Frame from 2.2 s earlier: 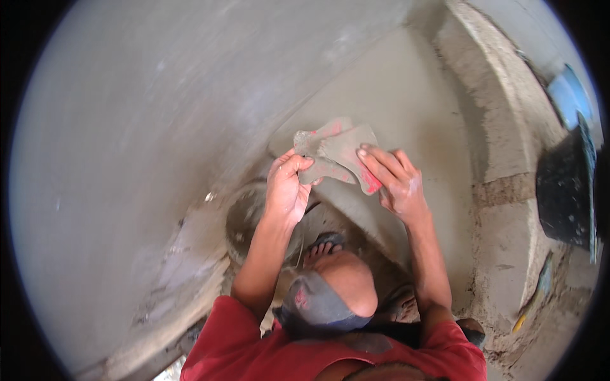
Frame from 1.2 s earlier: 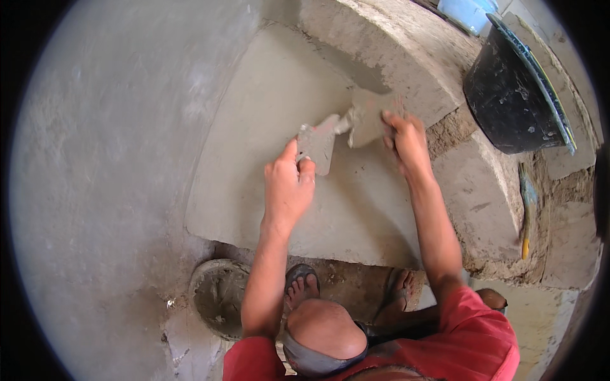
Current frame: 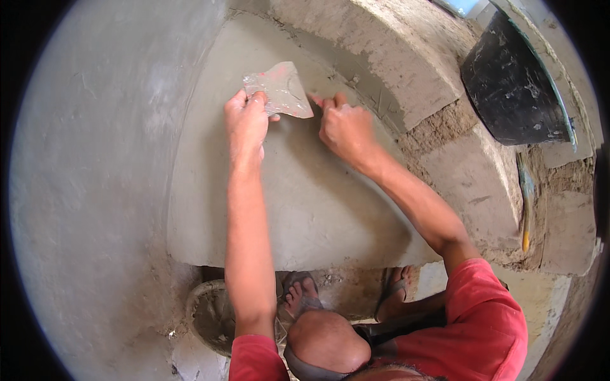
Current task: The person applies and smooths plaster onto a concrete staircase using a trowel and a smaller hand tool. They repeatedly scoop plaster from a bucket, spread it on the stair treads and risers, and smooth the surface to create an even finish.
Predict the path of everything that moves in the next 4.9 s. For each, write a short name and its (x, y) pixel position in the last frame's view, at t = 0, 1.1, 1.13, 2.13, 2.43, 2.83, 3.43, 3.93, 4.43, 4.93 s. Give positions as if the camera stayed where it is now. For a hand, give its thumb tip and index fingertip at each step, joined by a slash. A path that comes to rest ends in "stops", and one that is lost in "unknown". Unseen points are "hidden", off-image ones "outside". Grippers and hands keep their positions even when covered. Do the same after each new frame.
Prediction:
red plastic plaster scraper: (278, 91) (266, 118) (266, 117) (251, 116) (254, 120) (250, 120) (282, 133) (317, 124) (353, 145) (287, 136)
red plastic plaster scraper: (321, 101) (335, 111) (333, 112) (307, 90) (308, 108) (325, 115) (332, 83) (361, 141) (375, 144) (351, 118)
left hand: (264, 93)/(272, 91) (248, 120)/(252, 120) (248, 120)/(252, 121) (233, 125)/(234, 125) (234, 127)/(234, 129) (230, 130)/(232, 131) (270, 139)/(270, 135) (292, 125)/(293, 123) (335, 161)/(347, 135) (279, 145)/(282, 129)
right hand: (329, 120)/(331, 108) (343, 122)/(346, 116) (341, 124)/(344, 118) (311, 102)/(315, 101) (318, 126)/(322, 122) (334, 121)/(337, 119) (326, 98)/(333, 105) (376, 158)/(366, 132) (386, 148)/(380, 149) (359, 139)/(365, 133)

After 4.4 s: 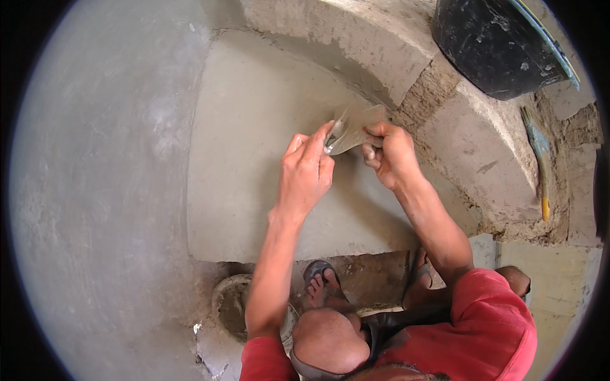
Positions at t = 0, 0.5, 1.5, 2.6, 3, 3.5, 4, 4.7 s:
red plastic plaster scraper: (334, 131) (275, 135) (273, 146) (310, 148) (303, 119) (343, 141) (317, 132) (316, 136)
red plastic plaster scraper: (362, 127) (340, 106) (344, 95) (357, 155) (367, 137) (379, 126) (383, 136) (380, 159)
left hand: (319, 150)/(326, 124) (268, 145)/(269, 130) (262, 155)/(266, 145) (288, 157)/(285, 148) (298, 141)/(299, 126) (320, 170)/(331, 142) (309, 144)/(312, 130) (305, 147)/(308, 135)
right hand: (374, 129)/(369, 131) (352, 125)/(357, 118) (352, 116)/(350, 107) (379, 171)/(361, 147) (389, 149)/(383, 149) (400, 132)/(395, 131) (399, 164)/(404, 146) (393, 182)/(396, 169)

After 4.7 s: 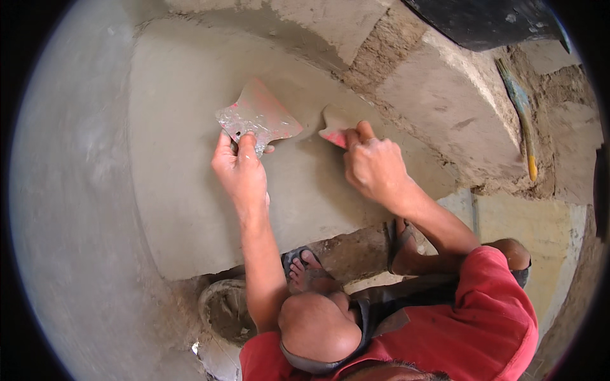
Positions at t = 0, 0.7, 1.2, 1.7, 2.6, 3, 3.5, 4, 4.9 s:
red plastic plaster scraper: (257, 116) (209, 140) (188, 204) (191, 245) (182, 152) (295, 152) (268, 131) (261, 129) (242, 144)
red plastic plaster scraper: (337, 128) (310, 144) (272, 175) (233, 255) (306, 132) (337, 139) (380, 130) (368, 141) (375, 138)
left hand: (247, 132)/(248, 118) (201, 159)/(200, 150) (183, 229)/(177, 215) (202, 270)/(197, 250) (189, 186)/(179, 167) (279, 184)/(292, 152) (259, 158)/(255, 136) (253, 156)/(246, 133) (230, 167)/(225, 147)
right hand: (357, 151)/(358, 136) (331, 169)/(328, 158) (294, 183)/(287, 177) (266, 237)/(226, 230) (329, 147)/(316, 148) (355, 141)/(342, 140) (397, 158)/(396, 125) (387, 162)/(383, 139) (386, 163)/(386, 139)

